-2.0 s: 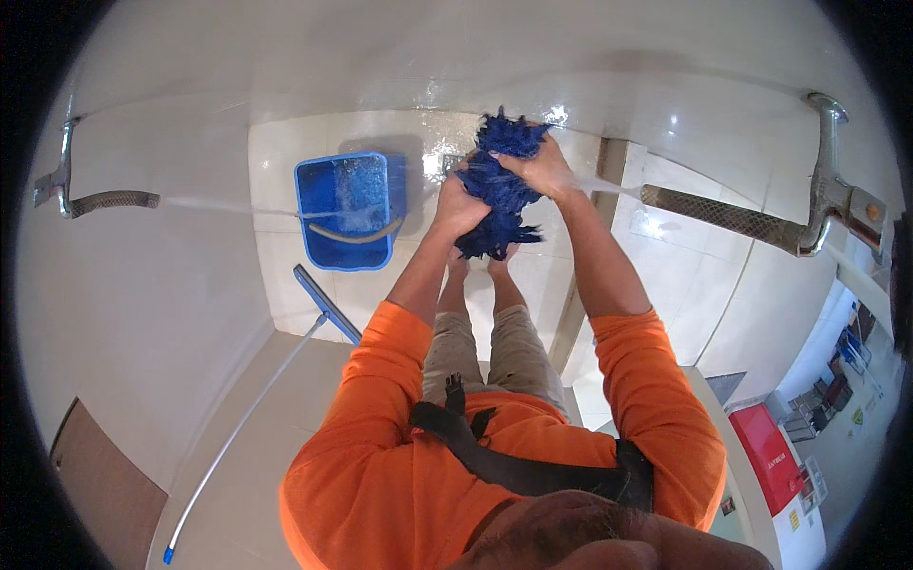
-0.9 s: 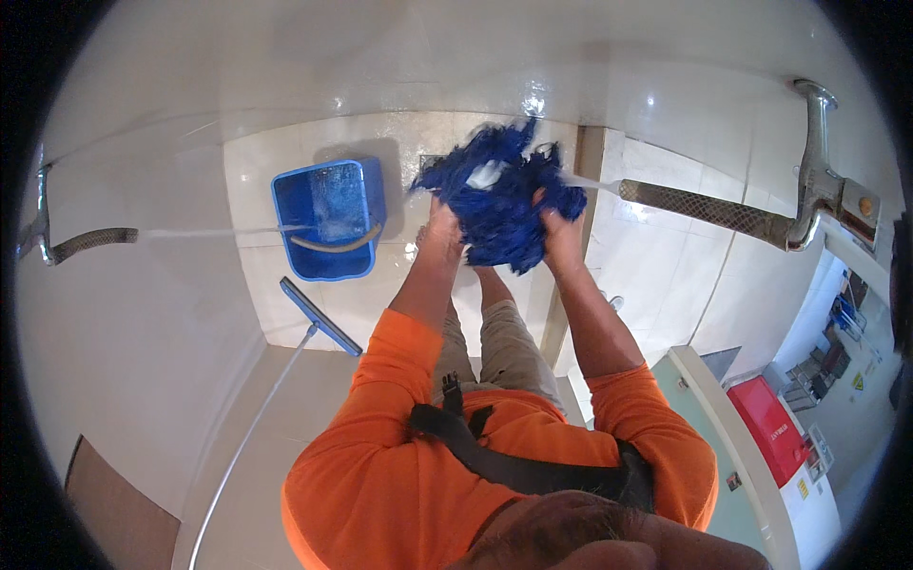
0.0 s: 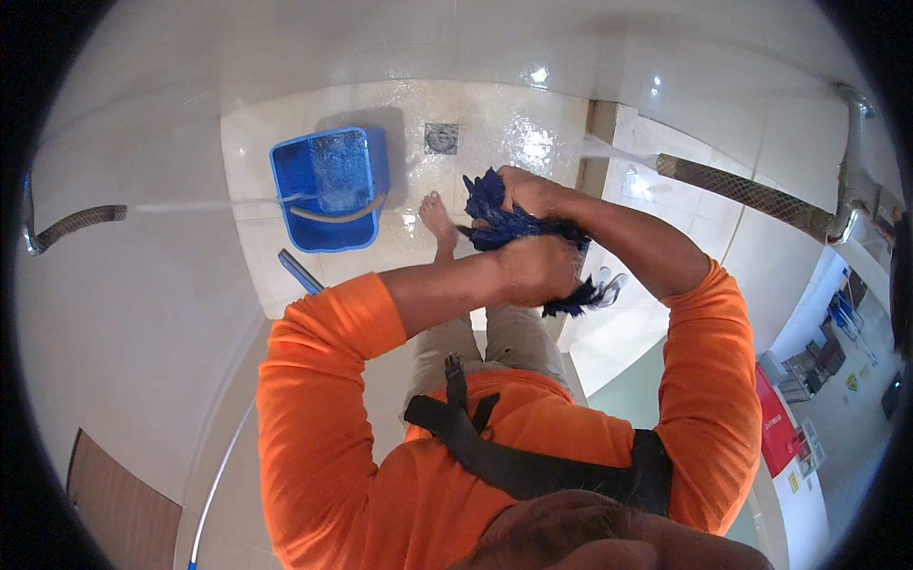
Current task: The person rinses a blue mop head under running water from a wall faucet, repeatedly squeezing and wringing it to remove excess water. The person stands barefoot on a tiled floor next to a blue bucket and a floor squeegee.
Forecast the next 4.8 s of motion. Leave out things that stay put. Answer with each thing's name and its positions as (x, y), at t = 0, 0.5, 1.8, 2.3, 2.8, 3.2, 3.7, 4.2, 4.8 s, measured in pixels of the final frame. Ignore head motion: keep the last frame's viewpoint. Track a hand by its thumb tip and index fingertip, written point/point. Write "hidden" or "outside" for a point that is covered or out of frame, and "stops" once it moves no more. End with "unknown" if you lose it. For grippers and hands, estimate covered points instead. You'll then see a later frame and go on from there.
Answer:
blue mop head: (525, 235) (528, 242) (593, 235) (609, 255) (594, 272) (587, 265) (585, 260) (585, 268) (587, 224)
left hand: (550, 289)/(553, 280) (557, 272)/(560, 268) (374, 314)/(361, 296) (379, 316)/(377, 304) (353, 321)/(341, 303) (347, 329)/(345, 319) (332, 297)/(324, 282) stops
right hand: (490, 221)/(492, 199) (495, 238)/(501, 215) (600, 218)/(618, 216) (617, 242)/(633, 239) (601, 257)/(620, 255) (598, 245)/(618, 248) (594, 242)/(616, 245) (596, 248)/(618, 251) (614, 210)/(628, 219)

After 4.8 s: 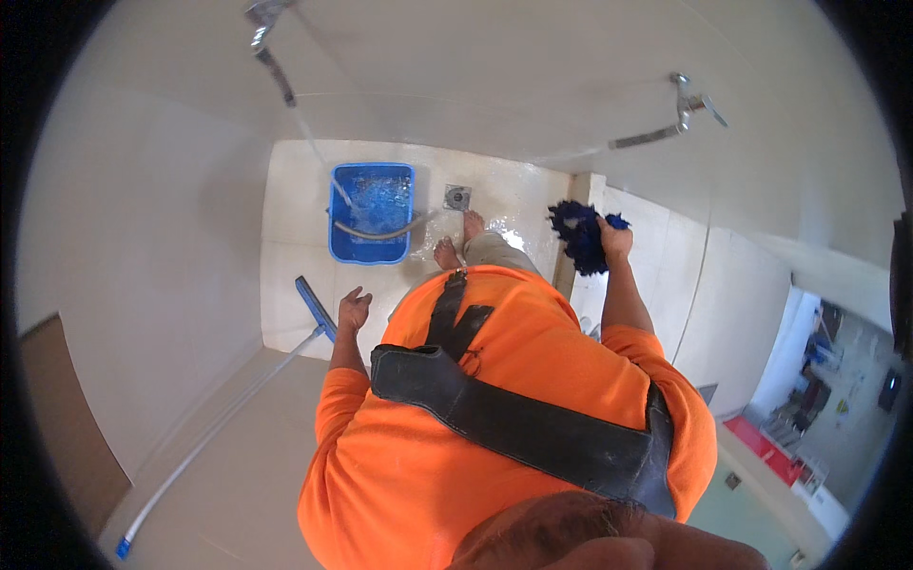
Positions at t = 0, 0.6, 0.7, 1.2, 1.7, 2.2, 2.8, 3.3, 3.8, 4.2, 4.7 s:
blue mop head: (582, 235) (531, 225) (521, 220) (441, 269) (408, 379) (406, 371) (392, 386) (405, 386) (401, 370) (406, 372) (405, 380)
left hand: (372, 295)/(363, 285) (507, 194)/(539, 214) (503, 192)/(542, 207) (414, 245)/(442, 230) (386, 366)/(399, 345) (389, 372)/(399, 352) (372, 400)/(381, 386) (397, 384)/(405, 384) (410, 373)/(409, 372) (416, 379)/(419, 379) (418, 382)/(423, 383)
right hand: (600, 220)/(610, 230) (540, 219)/(550, 212) (514, 239)/(533, 215) (689, 146)/(710, 123) (701, 117)/(712, 109) (687, 113)/(719, 91) (564, 249)/(566, 235) (567, 253)/(572, 242) (580, 289)/(584, 278) (564, 275)/(570, 265) (559, 274)/(565, 265)

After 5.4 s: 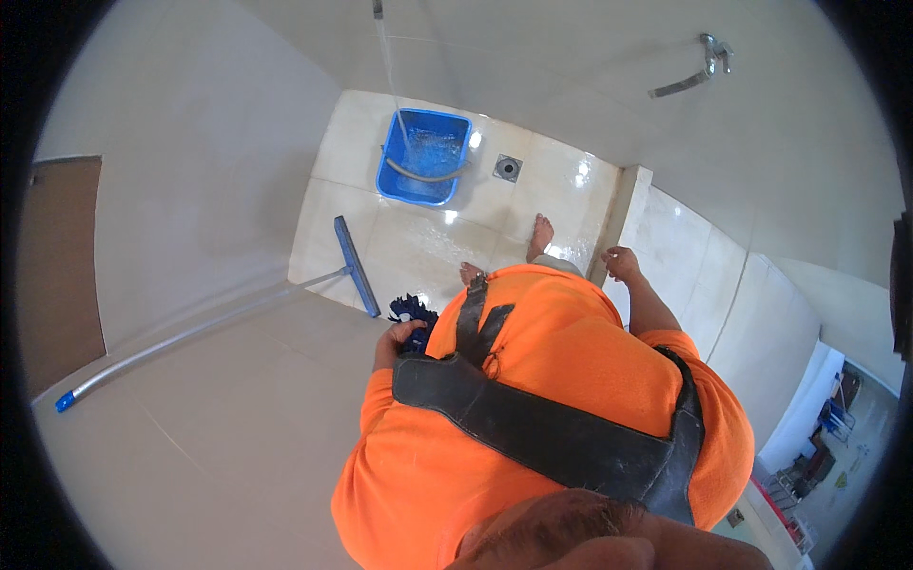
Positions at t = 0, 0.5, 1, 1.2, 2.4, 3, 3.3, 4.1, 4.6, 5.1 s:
blue mop head: (414, 321) (412, 323) (414, 325) (416, 327) (419, 323) (404, 233) (456, 175) (556, 162) (578, 112) (621, 98)
left hand: (423, 328)/(427, 328) (413, 320)/(417, 323) (416, 326)/(421, 328) (414, 330)/(427, 327) (425, 320)/(426, 326) (391, 219)/(399, 221) (441, 163)/(446, 163) (587, 173)/(575, 144) (532, 96)/(556, 104) (555, 65)/(581, 60)
right hand: (600, 254)/(606, 252) (605, 269)/(608, 273) (602, 258)/(604, 259) (601, 251)/(605, 251) (607, 259)/(609, 256) (542, 202)/(545, 194) (526, 124)/(511, 112) (569, 126)/(562, 109) (608, 127)/(615, 102) (686, 103)/(690, 106)

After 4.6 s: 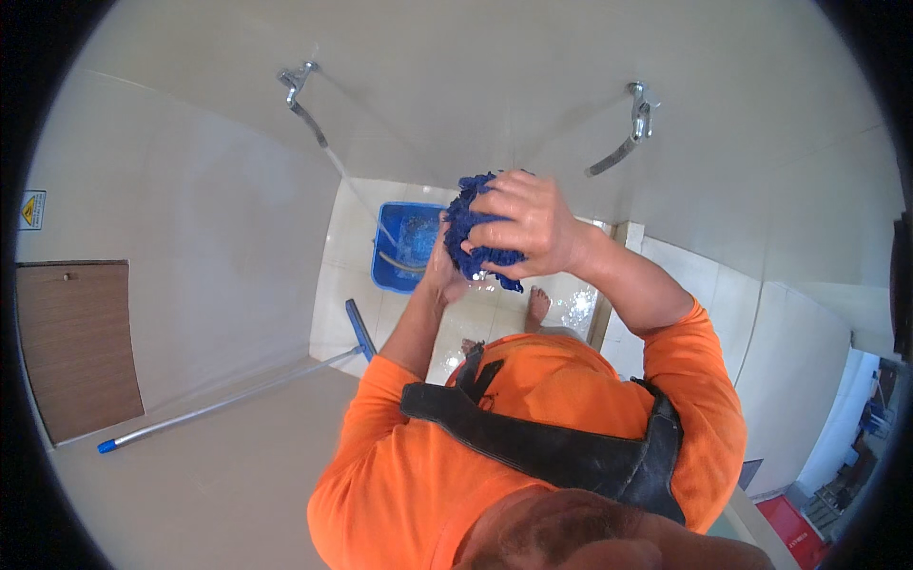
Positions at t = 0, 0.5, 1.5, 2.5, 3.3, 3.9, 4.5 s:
blue mop head: (482, 232) (514, 213) (579, 253) (474, 214) (577, 291) (598, 249) (585, 247)
left hand: (452, 215)/(484, 212) (449, 194)/(480, 175) (603, 283)/(604, 279) (436, 190)/(507, 166) (583, 316)/(602, 280) (624, 267)/(627, 257) (604, 273)/(611, 264)
right hand: (487, 259)/(482, 238) (581, 201)/(592, 199) (544, 229)/(545, 219) (454, 286)/(418, 277) (565, 237)/(562, 239) (554, 231)/(555, 225) (543, 212)/(553, 211)

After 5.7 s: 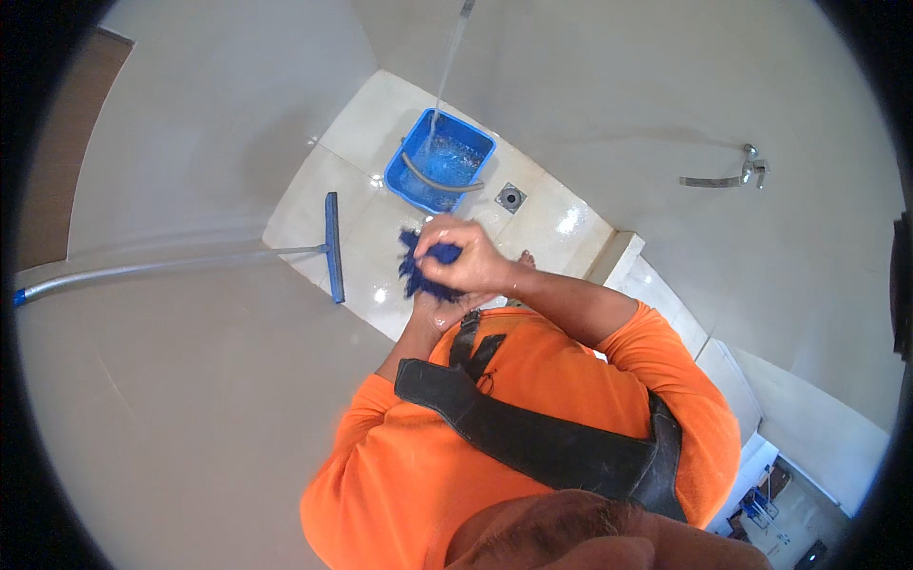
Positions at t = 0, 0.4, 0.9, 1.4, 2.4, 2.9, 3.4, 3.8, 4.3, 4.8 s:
blue mop head: (434, 262) (390, 287) (471, 240) (573, 228) (670, 254) (639, 267) (636, 258) (643, 221) (658, 203) (695, 194)
left hand: (431, 251)/(472, 255) (357, 257)/(392, 239) (472, 231)/(497, 225) (599, 217)/(590, 199) (679, 215)/(687, 231) (671, 253)/(653, 244) (650, 234)/(638, 229) (658, 186)/(660, 199) (647, 148)/(667, 167) (673, 153)/(690, 164)
right hand: (425, 261)/(423, 255) (417, 269)/(395, 260) (547, 122)/(458, 112) (573, 161)/(579, 168) (699, 206)/(708, 201) (649, 214)/(661, 219) (632, 208)/(636, 204) (697, 167)/(665, 151) (651, 265)/(706, 213) (711, 237)/(730, 215)

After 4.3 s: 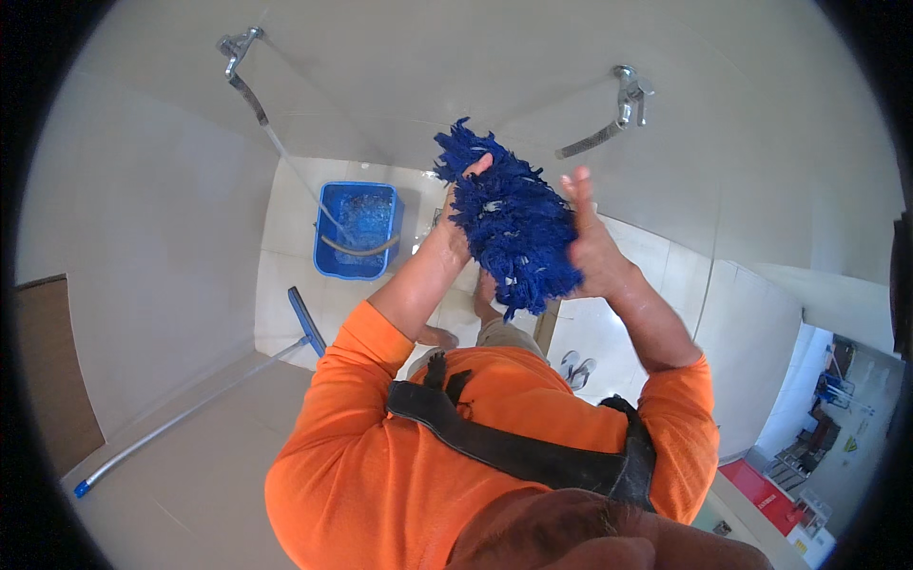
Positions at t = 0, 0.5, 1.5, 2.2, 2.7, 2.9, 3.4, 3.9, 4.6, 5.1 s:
blue mop head: (509, 221) (524, 205) (571, 257) (547, 251) (475, 268) (406, 327) (416, 413) (413, 405) (417, 383) (405, 379)
left hand: (481, 155)/(514, 163) (478, 167)/(522, 156) (600, 295)/(608, 286) (599, 272)/(601, 267) (509, 291)/(510, 271) (429, 323)/(417, 311) (420, 405)/(416, 406) (413, 396)/(409, 397) (424, 382)/(418, 387) (411, 380)/(403, 381)
right hand: (534, 291)/(556, 217) (560, 256)/(579, 213) (529, 231)/(538, 223) (506, 237)/(525, 227) (466, 201)/(466, 214) (500, 240)/(504, 239) (565, 255)/(566, 246) (467, 235)/(470, 225) (463, 229)/(468, 221) (496, 227)/(503, 220)

